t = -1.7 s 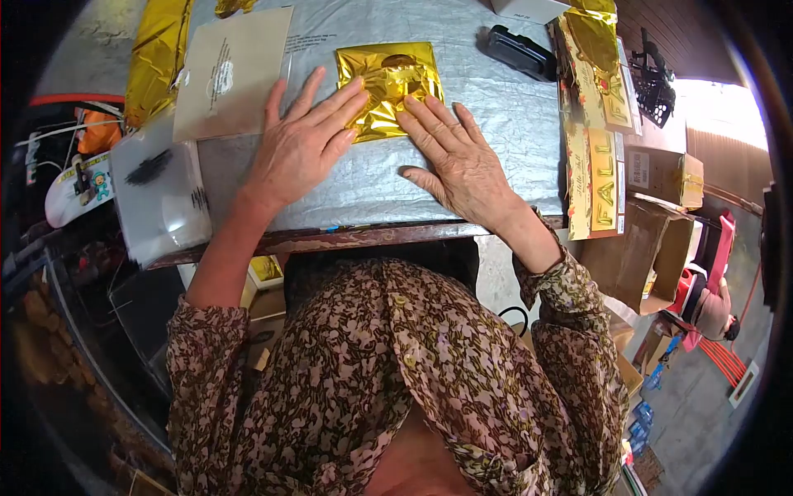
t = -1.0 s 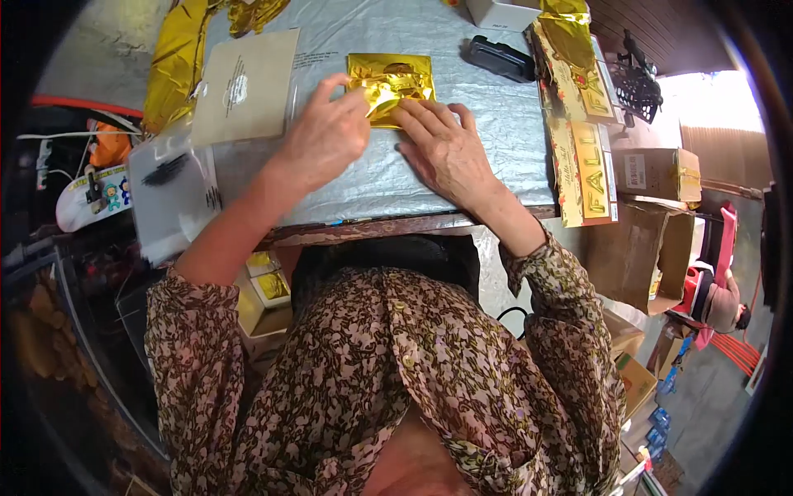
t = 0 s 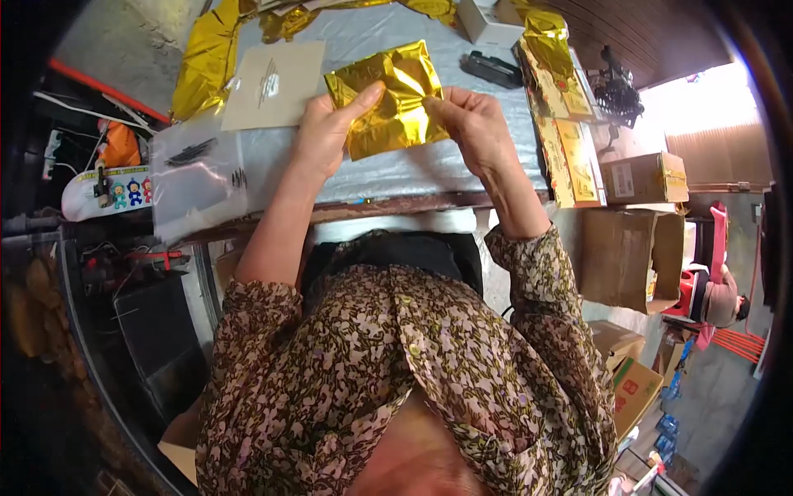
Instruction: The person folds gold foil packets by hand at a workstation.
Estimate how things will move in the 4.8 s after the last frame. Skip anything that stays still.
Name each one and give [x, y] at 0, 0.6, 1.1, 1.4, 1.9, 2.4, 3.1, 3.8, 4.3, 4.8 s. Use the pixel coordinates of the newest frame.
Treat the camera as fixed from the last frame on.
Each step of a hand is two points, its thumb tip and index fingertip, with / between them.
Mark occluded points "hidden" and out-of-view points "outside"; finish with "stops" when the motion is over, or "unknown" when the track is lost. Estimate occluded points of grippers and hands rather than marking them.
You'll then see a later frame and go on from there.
folded gold foil packet: [388, 99] [398, 119] [386, 110] [386, 95] [373, 61] [369, 63] [378, 76] [357, 130] [370, 135] [386, 102]
left hand: [376, 91]/[382, 83] [391, 105]/[395, 100] [380, 102]/[379, 93] [362, 89]/[370, 87] [386, 101]/[396, 108] [388, 105]/[396, 108] [355, 124]/[342, 84] [373, 82]/[370, 81] [351, 93]/[355, 98] [356, 115]/[356, 107]
right hand: [426, 101]/[419, 105] [432, 71]/[422, 84] [425, 104]/[423, 111] [423, 96]/[420, 101] [417, 66]/[413, 72] [412, 70]/[409, 73] [429, 86]/[428, 84] [402, 123]/[403, 124] [409, 126]/[412, 130] [426, 104]/[425, 109]

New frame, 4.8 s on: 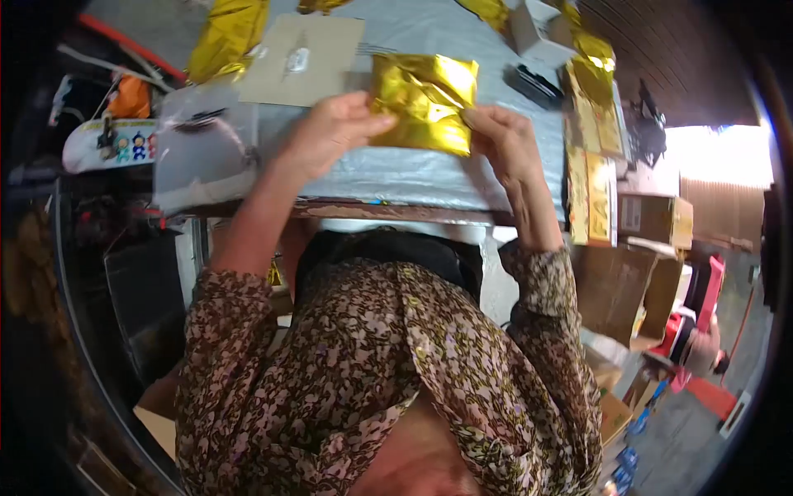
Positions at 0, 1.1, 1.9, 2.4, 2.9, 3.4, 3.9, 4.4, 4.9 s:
folded gold foil packet: [424, 103] [461, 105] [447, 116] [433, 121] [421, 106] [413, 97] [395, 85] [360, 86] [352, 89]
clear sleeve with cardboard insert: [301, 61] [344, 89] [337, 96] [332, 94] [330, 90] [322, 94] [322, 91] [322, 101] [344, 96]
left hand: [390, 113]/[390, 102] [378, 126]/[351, 92] [372, 119]/[354, 109] [369, 120]/[359, 108] [371, 118]/[365, 117] [386, 115]/[378, 113] [392, 118]/[383, 119] [396, 114]/[386, 117] [326, 109]/[291, 65]
right hand: [465, 113]/[463, 118] [502, 119]/[496, 121] [492, 128]/[485, 129] [473, 119]/[477, 128] [459, 108]/[461, 116] [437, 107]/[431, 111] [434, 107]/[427, 108] [406, 97]/[397, 101] [394, 94]/[388, 97]

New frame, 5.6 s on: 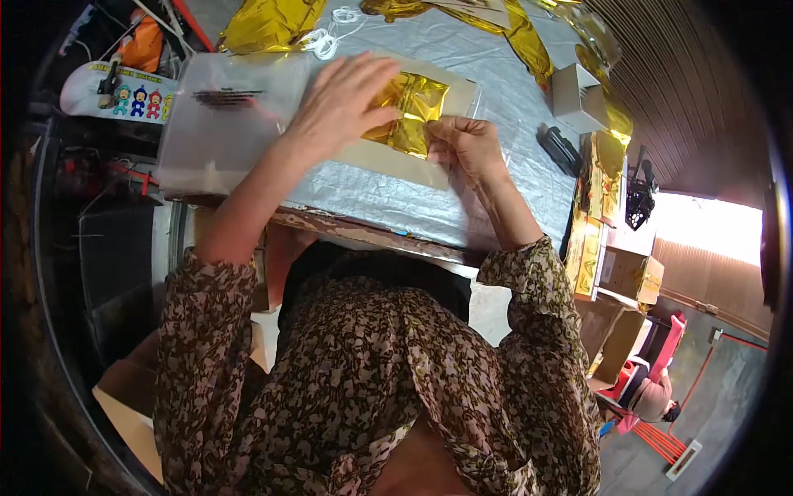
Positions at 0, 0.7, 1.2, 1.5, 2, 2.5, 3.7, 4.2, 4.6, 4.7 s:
folded gold foil packet: [403, 113] [403, 115] [397, 116] [398, 118] [398, 126] [395, 114] [399, 118] [398, 122] [389, 120] [389, 122]
left hand: [389, 110]/[382, 59] [416, 135]/[423, 88] [414, 129]/[421, 86] [407, 118]/[423, 86] [375, 97]/[374, 61] [428, 124]/[434, 84] [410, 88]/[413, 70] [415, 99]/[419, 77] [448, 160]/[447, 84] [448, 160]/[447, 85]
right hand: [430, 123]/[427, 130] [471, 127]/[474, 121] [408, 145]/[433, 100] [424, 142]/[429, 102] [491, 176]/[502, 145] [475, 211]/[481, 189] [586, 87]/[586, 94] [548, 136]/[542, 122] [479, 154]/[480, 151] [480, 156]/[480, 152]

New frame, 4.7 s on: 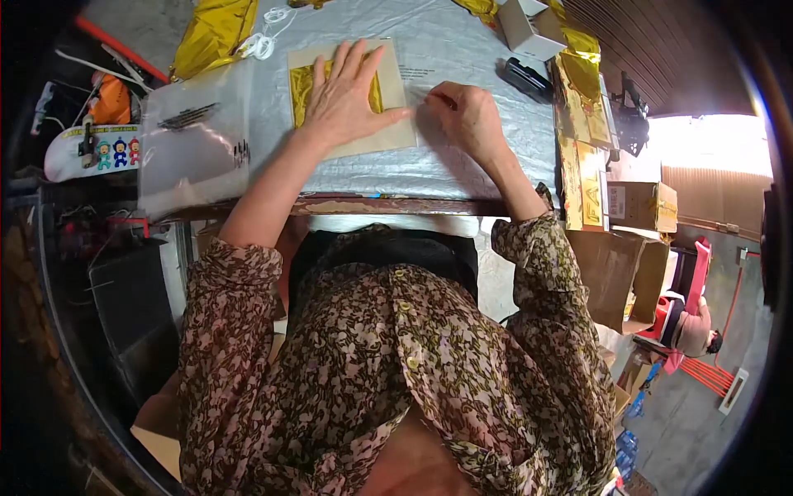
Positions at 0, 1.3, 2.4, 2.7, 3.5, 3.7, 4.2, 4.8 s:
thin white straw: hidden [412, 118] [395, 122] [392, 122] [395, 128] stops
left hand: [405, 114]/[382, 44] [384, 89]/[375, 86] [367, 104]/[374, 71] [371, 108]/[372, 70] unknown
right hand: [434, 101]/[435, 98] [422, 117]/[421, 119] [407, 124]/[403, 121] [408, 129]/[406, 122] [415, 134]/[414, 134] [414, 135]/[414, 134] [405, 135]/[415, 131] [418, 140]/[423, 137]

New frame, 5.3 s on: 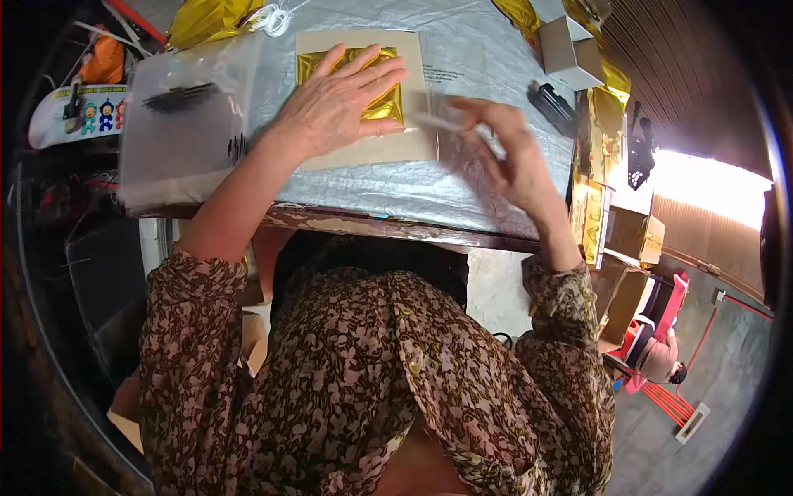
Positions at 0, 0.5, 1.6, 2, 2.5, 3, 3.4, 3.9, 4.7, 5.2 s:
folded gold foil packet: [349, 89] [350, 88] [347, 92] [350, 100] [374, 83] [368, 77] [369, 77] [367, 78] [388, 88] [382, 88]
clear sleeve with cardboard insert: [363, 98] [362, 99] [357, 97] [359, 106] [386, 96] [375, 91] [379, 92] [374, 93] [390, 102] [390, 102]
thin white straw: [436, 122] [400, 129] [390, 139] [377, 138] [380, 139] [482, 118] [486, 94] [464, 80] [455, 82] [451, 85]
left hand: [398, 130]/[402, 68] [390, 130]/[399, 60] [386, 109]/[384, 60] [366, 99]/[333, 29] [354, 99]/[382, 78] [436, 122]/[410, 82] [428, 120]/[406, 87] [414, 107]/[401, 92] [436, 118]/[431, 106] [389, 105]/[388, 53]
right hand: [469, 137]/[466, 125] [419, 130]/[422, 120] [419, 135]/[420, 129] [419, 135]/[421, 128] [422, 157]/[421, 150] [507, 125]/[502, 129] [496, 116]/[491, 120] [478, 105]/[469, 109] [462, 110]/[470, 105] [465, 100]/[472, 93]

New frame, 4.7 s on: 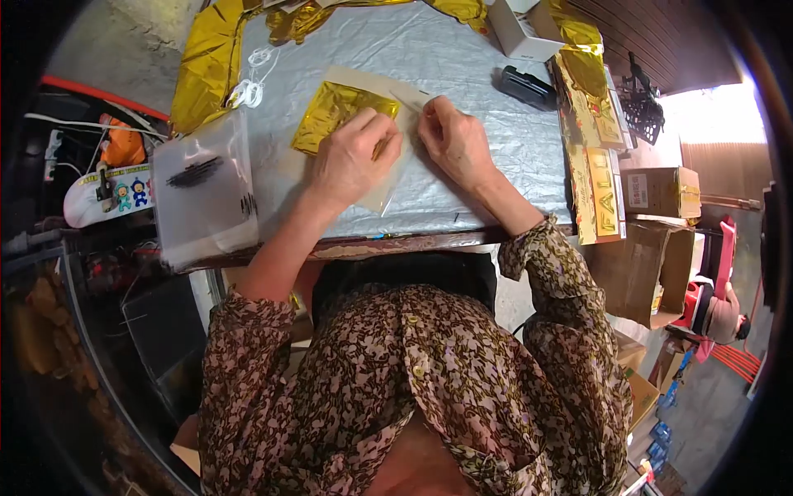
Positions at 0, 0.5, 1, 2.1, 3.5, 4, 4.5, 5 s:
thin white straw: [410, 99] [408, 102] [400, 122] [404, 114] hidden [437, 118] [421, 104] [414, 90]
left hand: [395, 139]/[387, 130] [357, 139]/[342, 95] unknown
right hand: [425, 121]/[432, 115] [425, 112]/[429, 104] [414, 109]/[409, 96] [415, 107]/[396, 91] [419, 113]/[415, 110] [450, 140]/[431, 147] [431, 130]/[413, 134] [426, 114]/[407, 121]

